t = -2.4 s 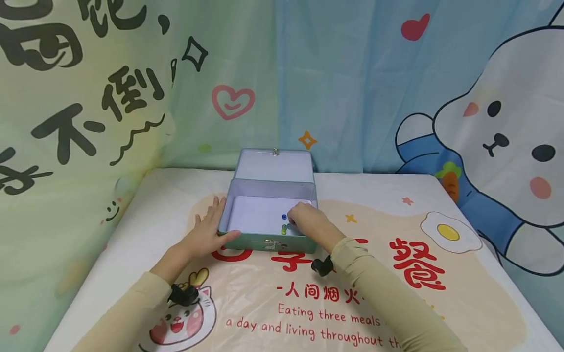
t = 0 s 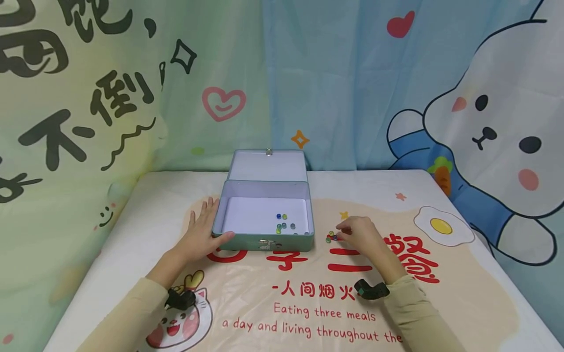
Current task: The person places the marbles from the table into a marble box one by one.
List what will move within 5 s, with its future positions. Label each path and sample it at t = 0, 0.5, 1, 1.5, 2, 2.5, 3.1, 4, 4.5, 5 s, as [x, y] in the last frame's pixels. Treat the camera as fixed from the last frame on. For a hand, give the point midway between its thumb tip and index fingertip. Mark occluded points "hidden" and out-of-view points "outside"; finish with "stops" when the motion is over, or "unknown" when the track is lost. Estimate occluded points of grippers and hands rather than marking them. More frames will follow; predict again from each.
blue glass marble: [336, 238] [335, 237] [334, 236] [334, 236] [336, 233] [335, 232] [329, 226] [307, 211] [295, 209] [285, 211]
right hand: [343, 230] [340, 234] [339, 236] [341, 236] [342, 233] [341, 231] [333, 225] [311, 211] [300, 210] [291, 212]

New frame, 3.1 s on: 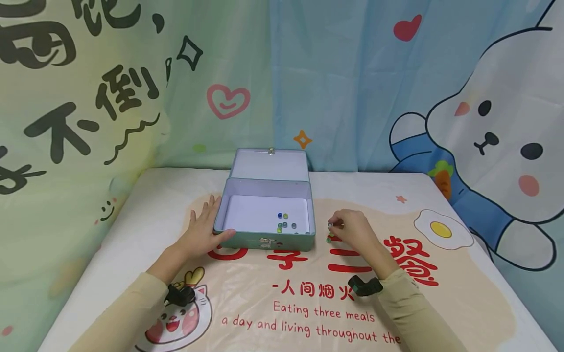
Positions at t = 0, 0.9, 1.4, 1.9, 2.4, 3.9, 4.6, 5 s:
blue glass marble: [330, 226] [309, 211] [297, 208] [287, 210] [287, 217] stops
right hand: [335, 226] [313, 211] [302, 209] [293, 211] [292, 216] [291, 217] [308, 208] [323, 203]

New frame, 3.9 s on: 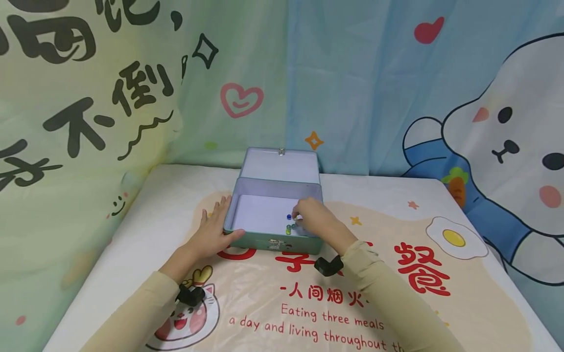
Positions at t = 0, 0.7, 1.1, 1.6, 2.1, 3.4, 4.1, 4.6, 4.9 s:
yellowish glass marble: [342, 238] [342, 238] [342, 238] [342, 238] [342, 238] [340, 238] [339, 232] [333, 219] [323, 211]
right hand: [301, 219] [319, 211] [335, 207] [346, 219] [346, 229] [344, 237] [343, 230] [337, 219] [327, 211]

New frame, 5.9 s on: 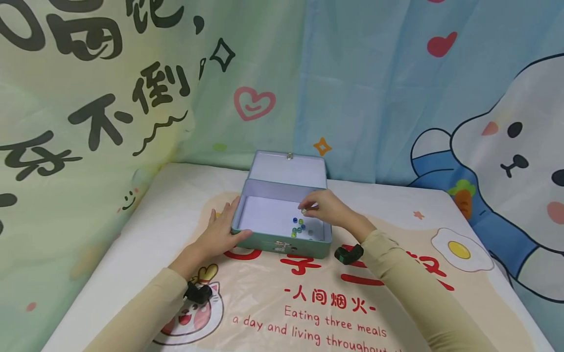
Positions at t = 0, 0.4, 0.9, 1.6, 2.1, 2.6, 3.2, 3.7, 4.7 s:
yellowish glass marble: [303, 210] [303, 221] [304, 225] [304, 227] hidden hidden [307, 230] stops
right hand: [308, 211] [308, 221] [310, 226] [311, 228] [311, 229] [308, 224] [341, 196] [360, 217] [348, 247]

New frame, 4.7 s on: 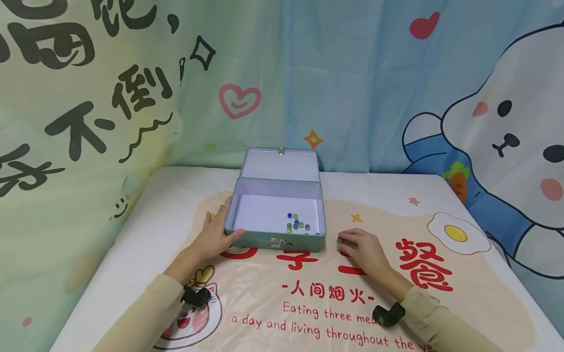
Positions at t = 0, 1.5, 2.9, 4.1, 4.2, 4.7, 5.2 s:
green glass marble: [339, 241] [340, 238] [335, 209] [305, 185] [302, 183] [288, 179] [276, 182]
right hand: [343, 240] [346, 236] [339, 209] [311, 187] [309, 185] [295, 179] [283, 183]

